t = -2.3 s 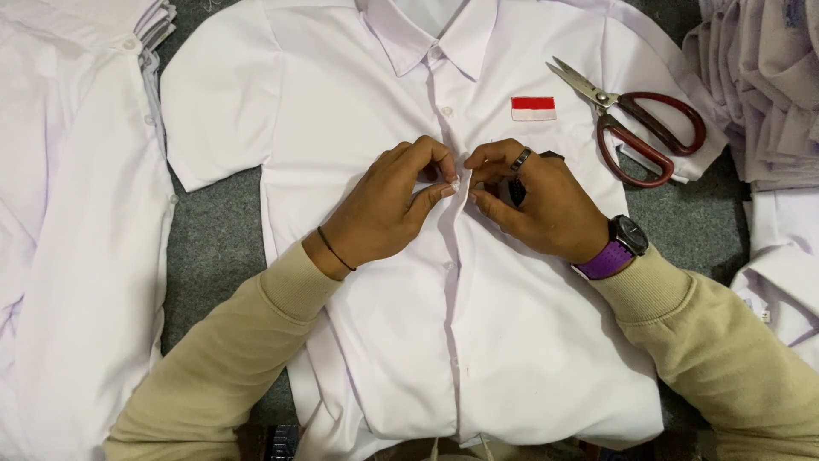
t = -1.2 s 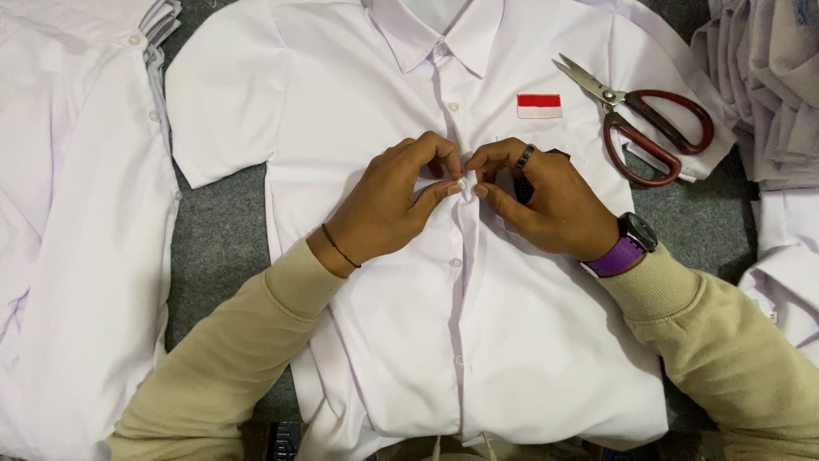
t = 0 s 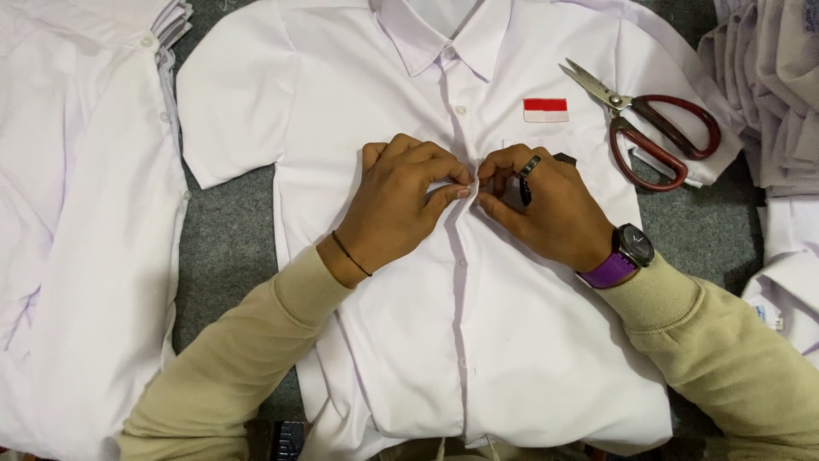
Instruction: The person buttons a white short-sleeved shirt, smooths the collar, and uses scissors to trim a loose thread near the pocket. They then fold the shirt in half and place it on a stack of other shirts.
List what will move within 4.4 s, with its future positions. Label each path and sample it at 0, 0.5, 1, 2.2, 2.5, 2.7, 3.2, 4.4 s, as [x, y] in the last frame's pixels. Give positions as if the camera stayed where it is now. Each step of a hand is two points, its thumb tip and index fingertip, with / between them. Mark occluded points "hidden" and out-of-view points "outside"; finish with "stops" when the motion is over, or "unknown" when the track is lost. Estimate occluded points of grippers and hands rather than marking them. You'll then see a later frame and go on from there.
left hand: [463, 188]/[463, 189] [466, 189]/[465, 190] [458, 190]/[466, 190] [452, 195]/[459, 194] [452, 195]/[460, 195] [460, 192]/[460, 196] [454, 186]/[457, 194] [446, 201]/[451, 199]
right hand: [485, 198]/[487, 173] [478, 196]/[486, 183] [475, 194]/[480, 187] [476, 194]/[476, 184] [472, 198]/[473, 186] stops

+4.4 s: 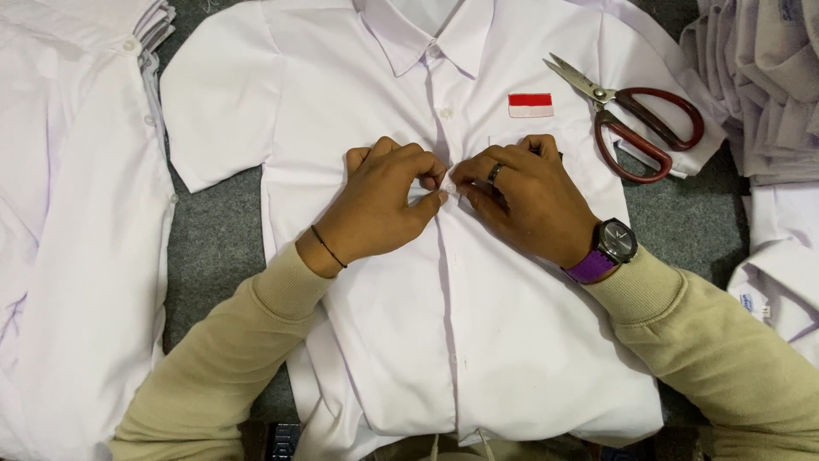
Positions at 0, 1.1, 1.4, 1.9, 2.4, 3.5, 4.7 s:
left hand: [434, 197]/[438, 195] [428, 198]/[444, 166] [446, 225]/[446, 146] [450, 241]/[489, 212] [476, 317]/[536, 308] [443, 413]/[504, 346] [409, 152]/[411, 116]
right hand: [468, 188]/[457, 179] [463, 193]/[460, 166] [463, 210]/[467, 138] [468, 208]/[457, 137] [437, 56]/[444, 14] [412, 30]/[438, 20] [429, 17]/[444, 17]

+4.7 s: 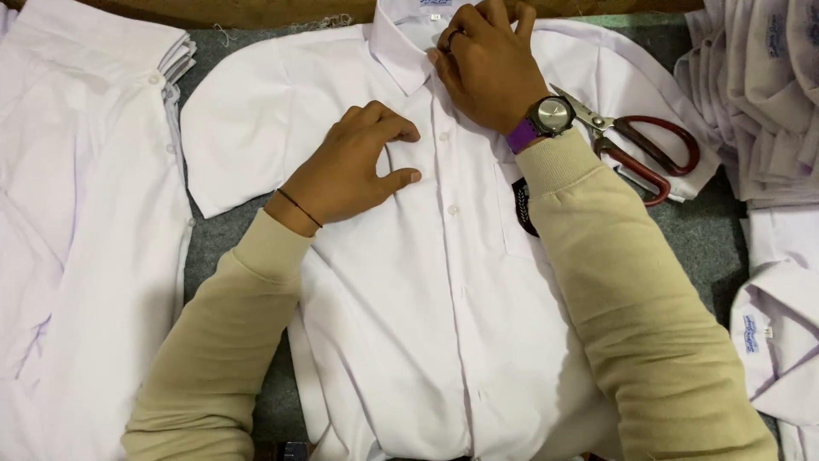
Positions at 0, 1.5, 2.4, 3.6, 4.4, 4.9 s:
left hand: [415, 177]/[417, 143] [432, 183]/[434, 186] outside [415, 95]/[404, 70] [387, 23]/[392, 12] [383, 49]/[395, 2]
right hand: [433, 50]/[448, 49] [432, 49]/[445, 49] [436, 49]/[446, 42] [485, 11]/outside [485, 9]/[493, 21] [494, 26]/[484, 20]

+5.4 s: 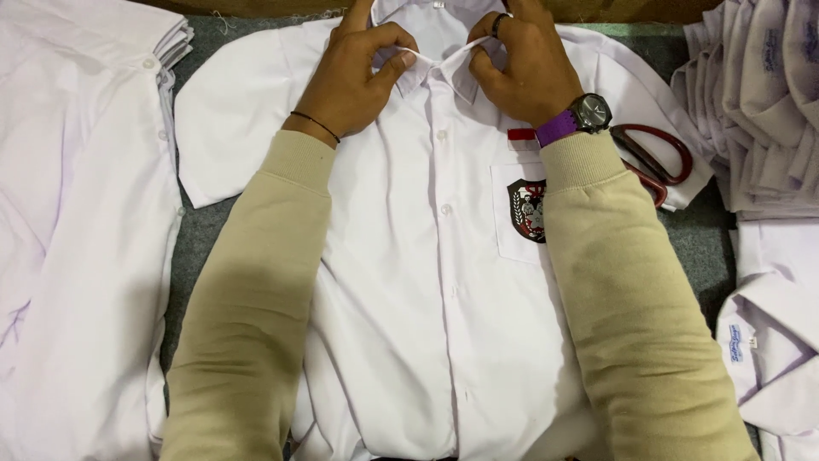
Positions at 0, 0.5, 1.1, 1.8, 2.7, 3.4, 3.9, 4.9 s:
left hand: [411, 53]/[409, 58] [405, 19]/outside [405, 16]/[403, 20] [395, 14]/[386, 16] [399, 49]/[395, 50] [388, 47]/[406, 14] [415, 68]/[450, 32] [430, 84]/[438, 29]
right hand: [481, 54]/[473, 41] [482, 25]/[478, 3] [463, 14]/[477, 23] [479, 13]/[508, 17] [442, 77]/[445, 70] [488, 38]/[485, 20] [449, 78]/[459, 72] [445, 80]/[450, 62]

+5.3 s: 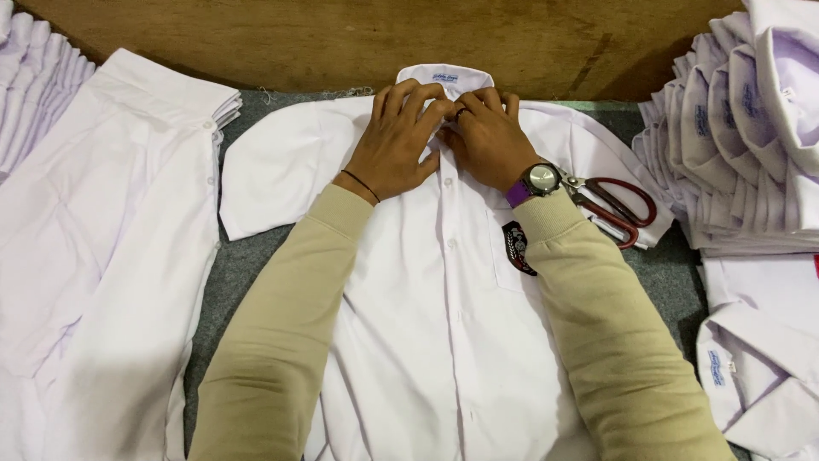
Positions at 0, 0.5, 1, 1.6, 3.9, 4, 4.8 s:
left hand: [435, 148]/[450, 108] [442, 205]/[460, 199] [458, 315]/[515, 302] [476, 377]/[547, 390] unknown
right hand: [443, 129]/[453, 122] [442, 133]/[450, 124] [438, 134]/[453, 129] [440, 130]/[456, 122] [438, 132]/[451, 123] [439, 131]/[453, 119] [501, 99]/[503, 93]

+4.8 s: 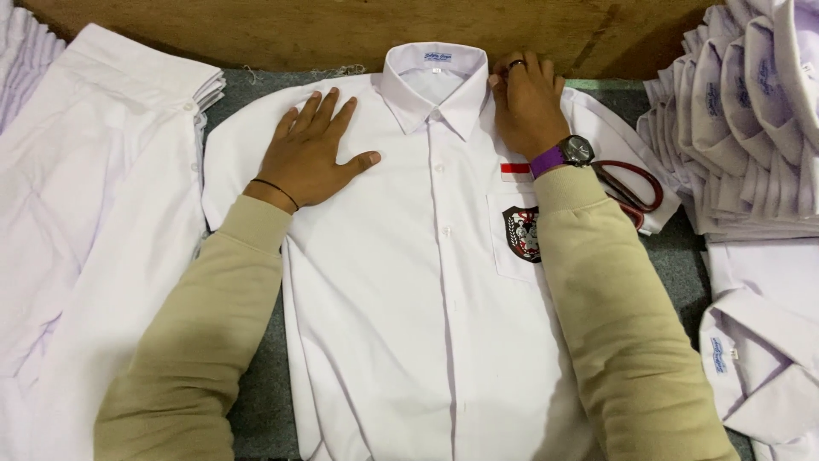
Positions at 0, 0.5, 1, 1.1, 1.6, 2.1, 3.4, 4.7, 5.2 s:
red-handled scissors: [616, 186] [595, 171] [627, 216] [669, 236] [784, 264] [778, 269] [773, 276] stops
left hand: [377, 154]/[352, 101] [376, 151]/[354, 104] [378, 150]/[354, 105] [377, 151]/[354, 103] [375, 152]/[354, 104] [375, 153]/[354, 104] [421, 147]/[439, 129] outside unknown
right hand: [499, 79]/[501, 73] [562, 169]/[586, 159] [598, 216]/[604, 195] [647, 244]/[647, 222] [760, 279]/[753, 252] [721, 288]/[718, 250] [503, 106]/[494, 89] [427, 151]/[435, 95] [429, 142]/[441, 95]

